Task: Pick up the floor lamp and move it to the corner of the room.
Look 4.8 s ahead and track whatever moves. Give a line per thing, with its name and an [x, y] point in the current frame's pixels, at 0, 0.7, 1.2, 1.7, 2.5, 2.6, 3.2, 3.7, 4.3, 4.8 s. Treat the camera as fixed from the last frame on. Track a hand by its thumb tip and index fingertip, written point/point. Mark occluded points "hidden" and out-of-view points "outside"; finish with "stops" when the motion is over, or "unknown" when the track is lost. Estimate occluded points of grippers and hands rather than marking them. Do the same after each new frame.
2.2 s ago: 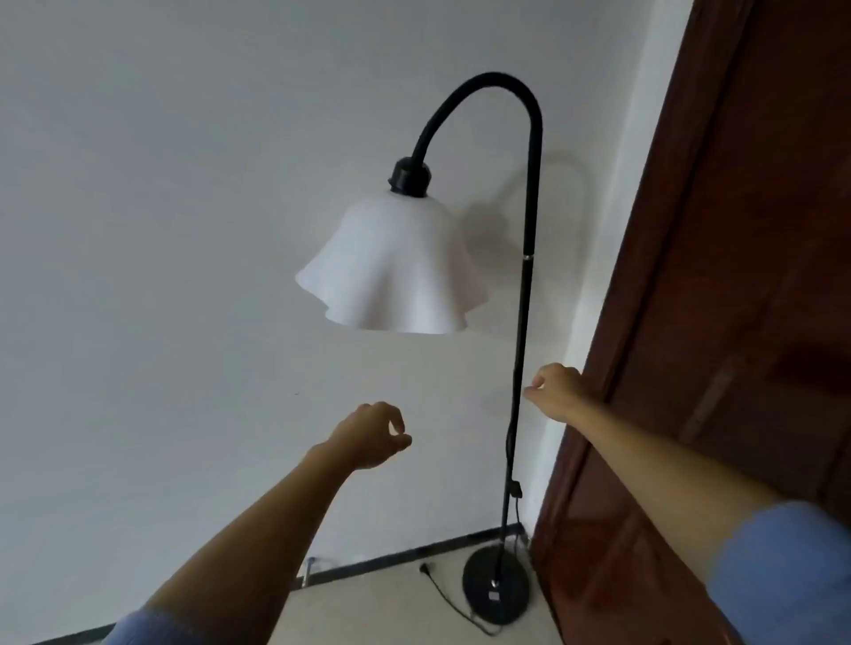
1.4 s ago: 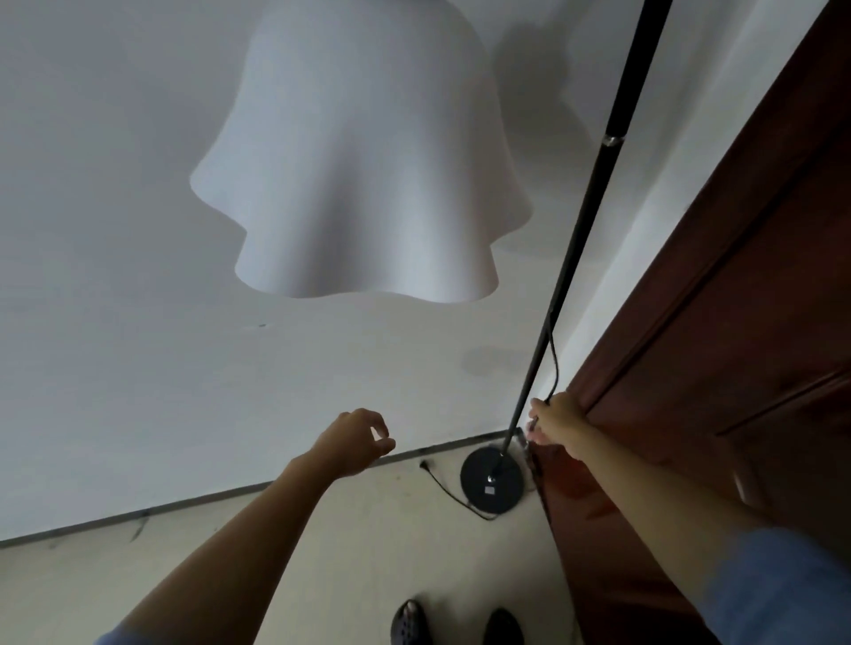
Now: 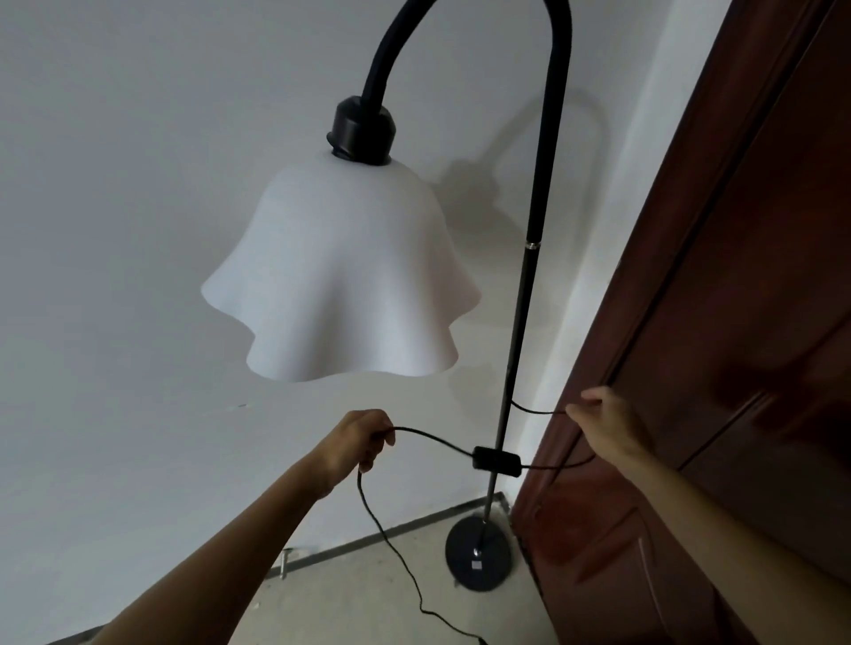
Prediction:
black floor lamp with white shade: [521, 319] [521, 319] [521, 319] [510, 309] outside outside hidden hidden hidden hidden
black power cord with inline switch: [432, 438] [400, 422] [416, 461] [426, 467] outside outside outside hidden hidden hidden
left hand: [387, 425]/[390, 447] [348, 412]/[342, 443] [366, 430]/[332, 444] [391, 463]/[371, 481] outside outside unknown
right hand: [570, 408]/[577, 410] [453, 439]/[459, 451] [518, 459]/[521, 464] [494, 326]/[498, 359] outside/[31, 549] outside unknown

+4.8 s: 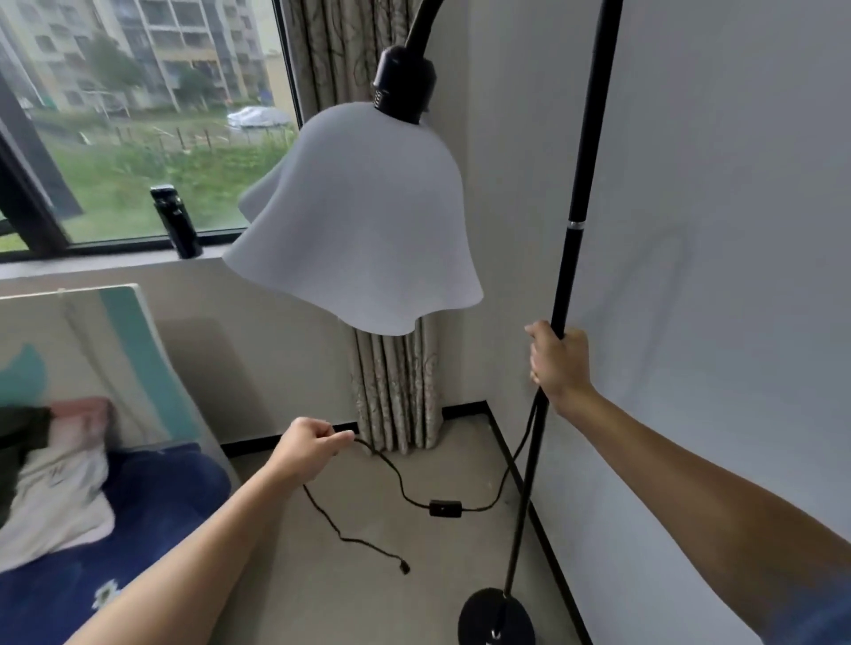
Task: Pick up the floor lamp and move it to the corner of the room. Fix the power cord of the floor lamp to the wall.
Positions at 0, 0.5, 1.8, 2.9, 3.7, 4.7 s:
black floor lamp with white shade: [562, 299] [514, 245] [466, 242] [457, 368] stops
black power cord with inline switch: [399, 476] [412, 340] [426, 291] [474, 338] [499, 398] [509, 392]
left hand: [353, 433]/[330, 455] [394, 319]/[385, 331] [400, 284]/[402, 285] [465, 373]/[464, 372] [504, 409]/[502, 411] [506, 388]/[504, 390]
right hand: [527, 328]/[555, 352] [477, 242]/[489, 250] [451, 223]/[455, 229] [524, 410]/[527, 415] [512, 456]/[518, 456] [522, 404]/[518, 408]

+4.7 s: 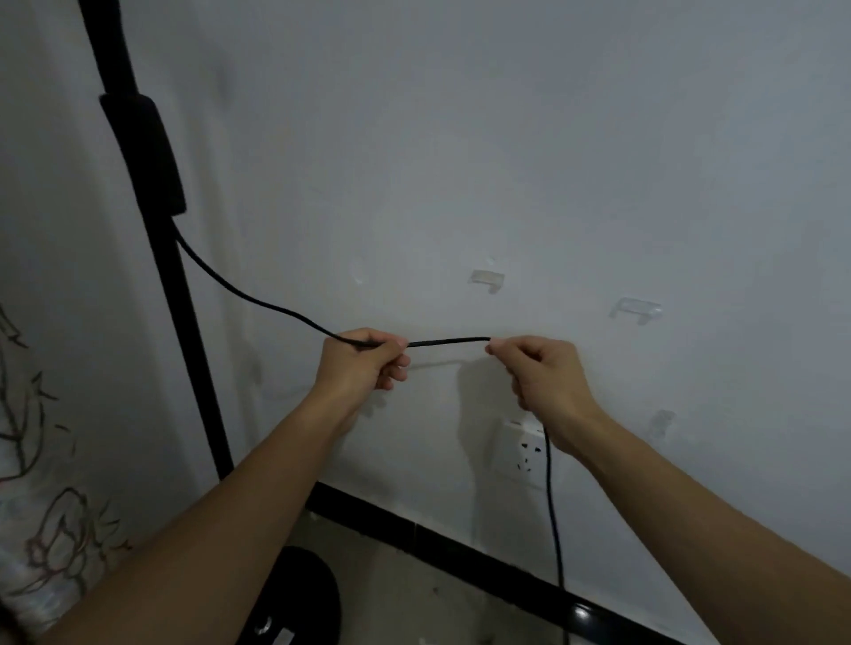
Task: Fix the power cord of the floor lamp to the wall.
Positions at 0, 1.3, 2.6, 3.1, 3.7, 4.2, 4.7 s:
black power cord with inline switch: [425, 343] [453, 271] [597, 315] [603, 314] [584, 297] stops
left hand: [401, 343]/[403, 347] [443, 269]/[443, 270] [594, 319]/[587, 312] [588, 315]/[578, 319] [559, 377]/[556, 373] [671, 550]/[677, 576] [610, 545]/[599, 581]
right hand: [494, 342]/[489, 362] [511, 276]/[508, 272] [686, 321]/[684, 328] [678, 275]/[673, 285] [670, 370]/[674, 372] [705, 366]/[707, 371] [662, 415]/[663, 399]

